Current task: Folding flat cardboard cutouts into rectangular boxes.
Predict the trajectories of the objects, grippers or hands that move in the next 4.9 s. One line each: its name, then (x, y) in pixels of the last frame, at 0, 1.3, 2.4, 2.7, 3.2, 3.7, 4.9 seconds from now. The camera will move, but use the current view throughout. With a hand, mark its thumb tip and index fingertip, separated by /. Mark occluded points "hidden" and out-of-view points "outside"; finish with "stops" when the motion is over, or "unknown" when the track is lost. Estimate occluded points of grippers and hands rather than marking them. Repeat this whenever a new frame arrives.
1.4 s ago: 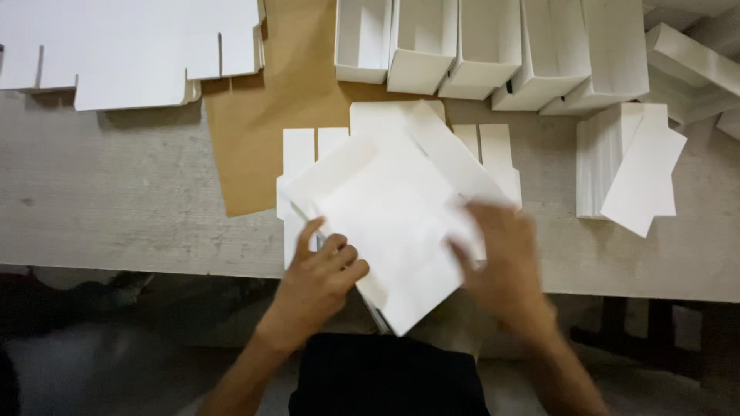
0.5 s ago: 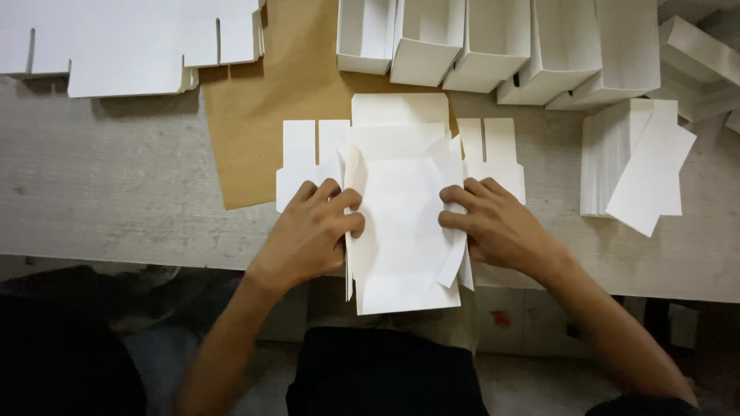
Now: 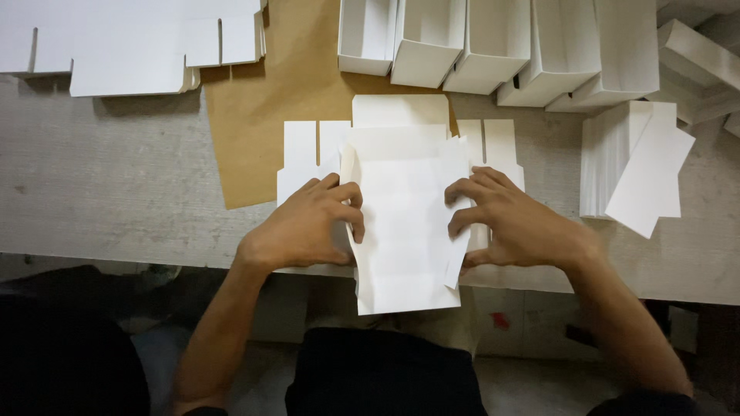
white cardboard box, partly folded then completed: (405, 220) (403, 210) (405, 208) (406, 211) (401, 195) (400, 186) (392, 183)
left hand: (352, 267)/(351, 253) (369, 241)/(387, 233) (369, 239)/(389, 230) (366, 238)/(391, 229) (357, 265)/(392, 235) (359, 254)/(369, 197) (369, 243)/(349, 231)
right hand: (459, 281)/(456, 250) (450, 241)/(426, 240) (445, 308)/(420, 237) (460, 252)/(423, 231) (441, 239)/(436, 231) (443, 226)/(472, 208) (424, 244)/(446, 232)

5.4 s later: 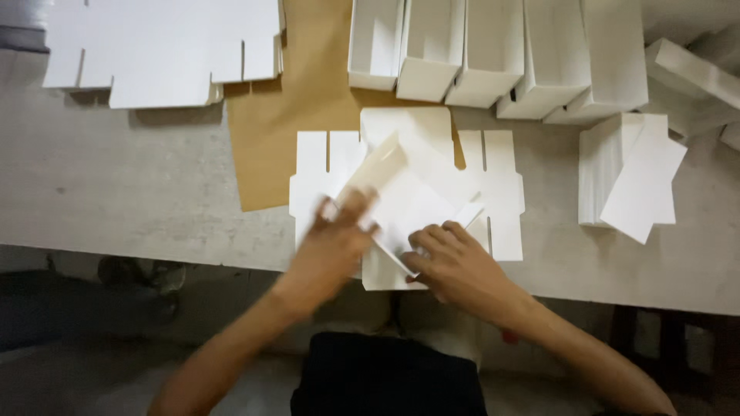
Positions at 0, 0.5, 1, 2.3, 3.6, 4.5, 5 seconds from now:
white cardboard box, partly folded then completed: (407, 206) (403, 206) (396, 206) (401, 207) (404, 217) (404, 238) (404, 235)
left hand: (368, 251)/(378, 238) (380, 266)/(380, 248) (381, 269)/(385, 253) (414, 293)/(398, 269) (384, 293)/(383, 246) (367, 253)/(348, 252) (372, 257)/(356, 248)
right hand: (414, 284)/(412, 272) (410, 286)/(409, 265) (401, 277)/(403, 265) (425, 277)/(423, 262) (409, 282)/(414, 277) (481, 246)/(449, 226) (420, 227)/(443, 229)

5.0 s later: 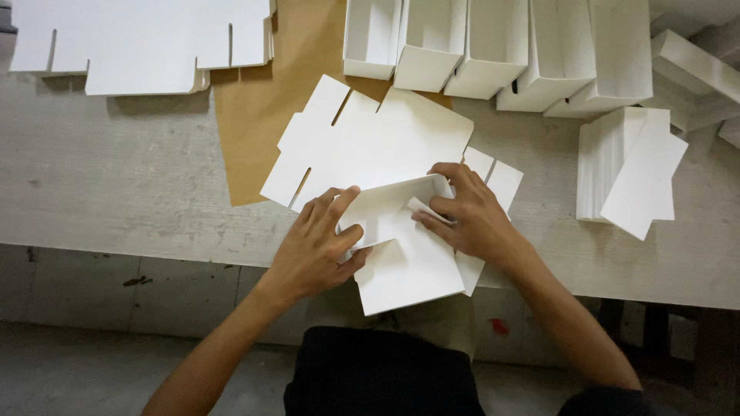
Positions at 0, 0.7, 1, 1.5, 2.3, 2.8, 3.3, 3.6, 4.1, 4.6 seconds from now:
white cardboard box, partly folded then completed: (400, 231) (400, 231) (400, 231) (395, 230) (400, 229) (400, 212) (400, 211) (400, 214) (397, 214) (387, 218)
left hand: (368, 254)/(351, 245) (366, 252)/(350, 244) (367, 249)/(347, 246) (365, 250)/(381, 241) (358, 291)/(379, 252) (367, 254)/(379, 233) (352, 237)/(378, 215) (376, 269)/(358, 240) (373, 252)/(353, 248) (376, 253)/(380, 248)
right hand: (417, 223)/(440, 225) (414, 249)/(432, 197) (451, 252)/(429, 226) (437, 244)/(426, 239) (459, 342)/(413, 244) (439, 233)/(429, 183) (433, 228)/(443, 218) (431, 242)/(444, 216) (427, 247)/(445, 240) (413, 287)/(412, 266)

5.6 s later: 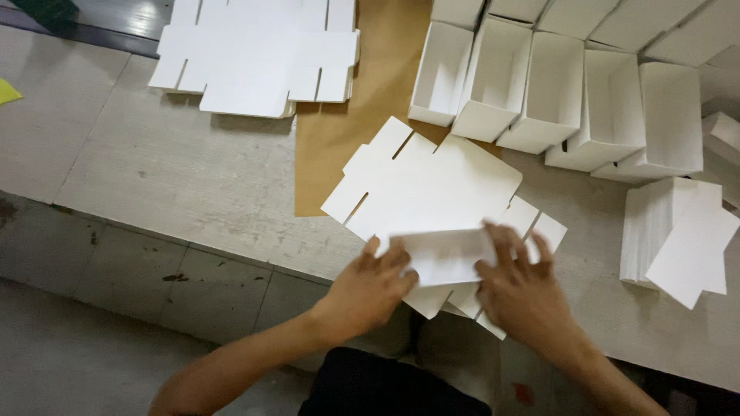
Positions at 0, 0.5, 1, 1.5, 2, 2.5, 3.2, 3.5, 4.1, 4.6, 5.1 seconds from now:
white cardboard box, partly folded then completed: (443, 255) (457, 255) (447, 254) (445, 247) (454, 260) (541, 282) (507, 290) (486, 278) (479, 279) (477, 277) (485, 277)
white rectangular insert card: (693, 254) (693, 254) (693, 254) (693, 254) (693, 254) (706, 248) (700, 257) (694, 252) (640, 278) (498, 314) (480, 289)
left hand: (389, 301)/(409, 281) (432, 312)/(421, 284) (435, 308)/(413, 298) (391, 255)/(391, 247) (412, 263)/(430, 249) (486, 273)/(498, 265) (464, 277)/(470, 266) (444, 271)/(450, 260) (451, 230)/(459, 220) (444, 237)/(449, 233) (459, 233)/(461, 236)
right hand: (481, 294)/(484, 273) (448, 287)/(456, 290) (444, 300)/(451, 288) (464, 313)/(469, 293) (466, 323)/(467, 298) (687, 296)/(692, 282) (678, 306)/(678, 291) (686, 315)/(669, 278) (677, 341)/(669, 320) (513, 377)/(503, 355) (518, 342)/(474, 311)

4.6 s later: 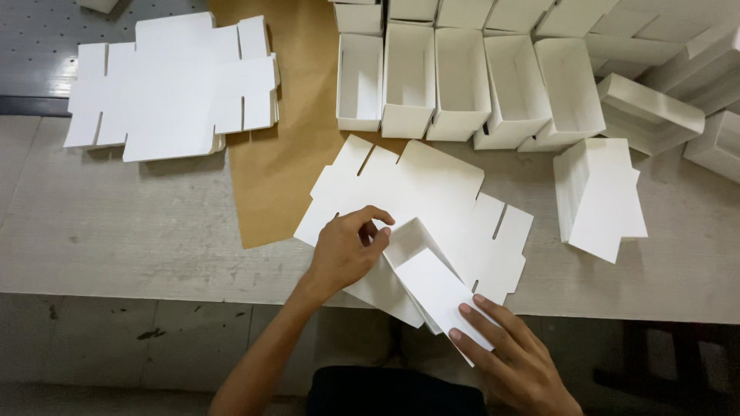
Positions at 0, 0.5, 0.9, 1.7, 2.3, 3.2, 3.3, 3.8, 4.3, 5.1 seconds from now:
white cardboard box, partly folded then completed: (422, 272) (427, 271) (431, 272) (430, 272) (397, 278) (360, 68) (360, 67) (358, 74) stops
flat white slotted cardboard cutout: (414, 230) (414, 230) (414, 230) (414, 230) (414, 230) (394, 243) (393, 243) (387, 234) (395, 247) (391, 234)
white rectangular insert card: (449, 303) (431, 281) (430, 276) (428, 275) (396, 281) hidden hidden hidden hidden hidden
left hand: (387, 240)/(392, 234) (399, 233)/(403, 235) (400, 233)/(407, 234) (402, 238)/(417, 235) (379, 239)/(388, 240) (349, 325)/(331, 264) (356, 343)/(341, 269) (376, 330)/(373, 295) (410, 338)/(399, 318) (348, 278)/(346, 272)
right hand: (471, 360)/(456, 341) (474, 324)/(427, 305) (422, 342)/(424, 298) (439, 343)/(448, 326) (445, 331)/(421, 331) (360, 123)/(357, 105) (356, 124)/(354, 100) (425, 355)/(414, 282) (469, 283)/(434, 264) (441, 271)/(432, 267)

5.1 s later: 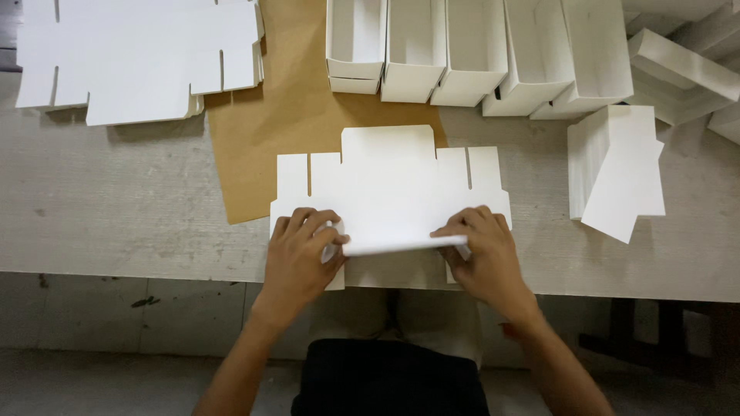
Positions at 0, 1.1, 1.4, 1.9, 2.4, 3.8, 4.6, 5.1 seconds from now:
left hand: (343, 257)/(341, 251) (361, 236)/(332, 195) (355, 245)/(354, 241) (361, 291)/(354, 274) (364, 272)/(347, 270) (365, 256)/(367, 237) (367, 236)/(372, 228) (371, 244)/(373, 244)
right hand: (442, 250)/(432, 246) (433, 246)/(458, 189) (437, 241)/(427, 225) (450, 272)/(424, 265) (434, 265)/(433, 267) (370, 268)/(388, 234) (410, 262)/(399, 225) (414, 256)/(400, 236)

